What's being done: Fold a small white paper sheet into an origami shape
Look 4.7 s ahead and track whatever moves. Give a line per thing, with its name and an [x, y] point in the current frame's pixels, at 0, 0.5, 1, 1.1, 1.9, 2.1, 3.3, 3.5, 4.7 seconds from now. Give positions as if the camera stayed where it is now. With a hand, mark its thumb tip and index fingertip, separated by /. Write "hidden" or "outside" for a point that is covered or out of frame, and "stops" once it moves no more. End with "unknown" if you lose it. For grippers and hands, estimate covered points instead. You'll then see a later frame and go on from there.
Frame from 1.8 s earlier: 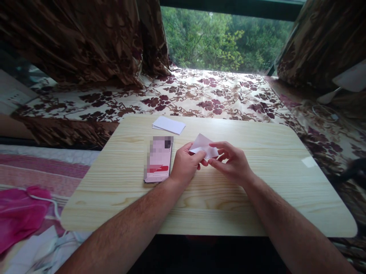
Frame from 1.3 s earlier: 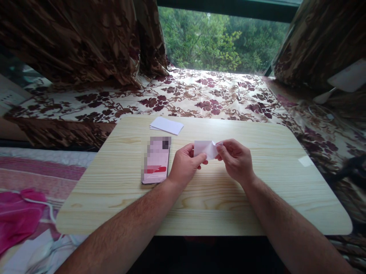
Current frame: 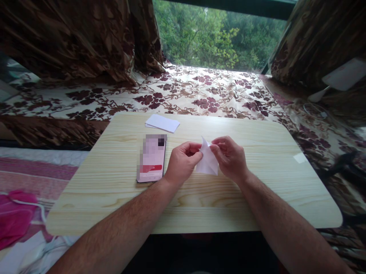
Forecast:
left hand: [205, 154]/[204, 148] [208, 154]/[205, 149] [209, 155]/[207, 151] [208, 156]/[207, 151] [205, 149]/[203, 145] [207, 152]/[205, 151] [204, 149]/[203, 153] [207, 150]/[205, 153] [206, 150]/[202, 156]
right hand: [212, 147]/[213, 145] [210, 150]/[208, 143] [215, 150]/[213, 148] [217, 150]/[214, 149] [206, 155]/[210, 156] [206, 153]/[210, 157] [207, 152]/[208, 151] [207, 152]/[208, 152] [207, 153]/[206, 154]

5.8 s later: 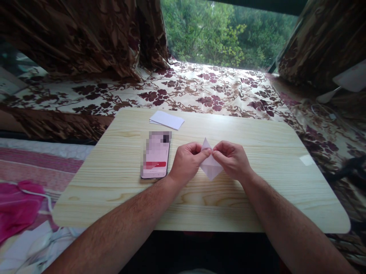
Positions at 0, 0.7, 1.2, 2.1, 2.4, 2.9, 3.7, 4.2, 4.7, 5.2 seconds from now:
small folded white paper: [210, 161] [209, 165] [208, 165] [210, 161] [209, 163] [209, 162] [212, 152] stops
left hand: [213, 150]/[208, 155] [208, 145]/[205, 148] [204, 143]/[201, 147] [210, 147]/[209, 151] [208, 146]/[205, 149] [206, 144]/[202, 142] [209, 145]/[206, 149] stops
right hand: [213, 154]/[214, 156] [214, 156]/[215, 160] [214, 157]/[214, 161] [215, 154]/[217, 157] [215, 157]/[216, 160] [214, 155]/[216, 158] [218, 148]/[219, 146] [219, 149]/[219, 140] [219, 149]/[216, 144] [219, 148]/[217, 143]

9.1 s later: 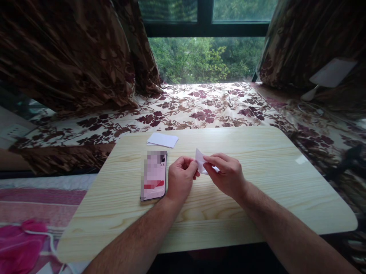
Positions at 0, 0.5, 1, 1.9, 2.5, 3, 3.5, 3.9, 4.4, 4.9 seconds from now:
left hand: [198, 162]/[197, 165] [198, 160]/[196, 163] [199, 161]/[198, 163] [202, 164]/[202, 163] [201, 164]/[202, 164] [199, 165]/[201, 165] stops
right hand: [209, 165]/[203, 160] [206, 166]/[204, 164] [205, 165]/[206, 160] [202, 166]/[204, 169] [203, 167]/[211, 173] [202, 167]/[209, 173] [207, 166]/[205, 160] [207, 166]/[204, 162] [206, 167]/[203, 165] [207, 166]/[204, 167]

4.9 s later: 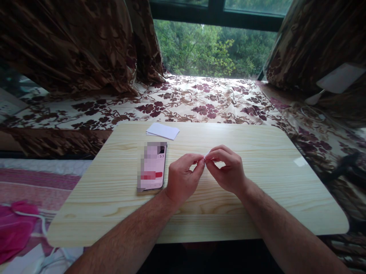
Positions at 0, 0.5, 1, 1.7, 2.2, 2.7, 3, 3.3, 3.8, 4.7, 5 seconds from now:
small folded white paper: [205, 158] [205, 161] [204, 160] [205, 166] [204, 165] [209, 167] [209, 168] [208, 168] [208, 168] [208, 171] [208, 171]
left hand: [203, 162]/[206, 161] [203, 163]/[206, 161] [202, 162]/[205, 160] [203, 159]/[203, 158] [202, 155]/[200, 155] [203, 157]/[202, 159] [203, 158]/[202, 159] [204, 157]/[202, 159] [205, 156]/[202, 159] [207, 160]/[202, 163] [207, 160]/[203, 163]
right hand: [209, 161]/[206, 162] [209, 163]/[206, 164] [209, 161]/[205, 162] [207, 159]/[208, 161] [206, 158]/[207, 158] [207, 158]/[208, 152] [208, 158]/[209, 155] [207, 159]/[208, 153] [207, 158]/[208, 156] [207, 158]/[208, 161] [207, 158]/[207, 162]

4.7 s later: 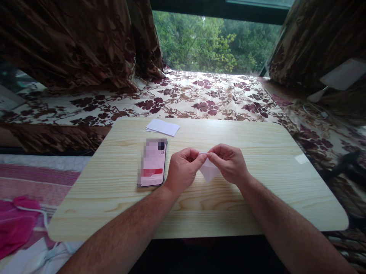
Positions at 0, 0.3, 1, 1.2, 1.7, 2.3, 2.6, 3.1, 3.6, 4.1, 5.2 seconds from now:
small folded white paper: [209, 167] [208, 168] [208, 168] [207, 168] [207, 169] [204, 165] [203, 165] [204, 160] [204, 162] [204, 167] [207, 175]

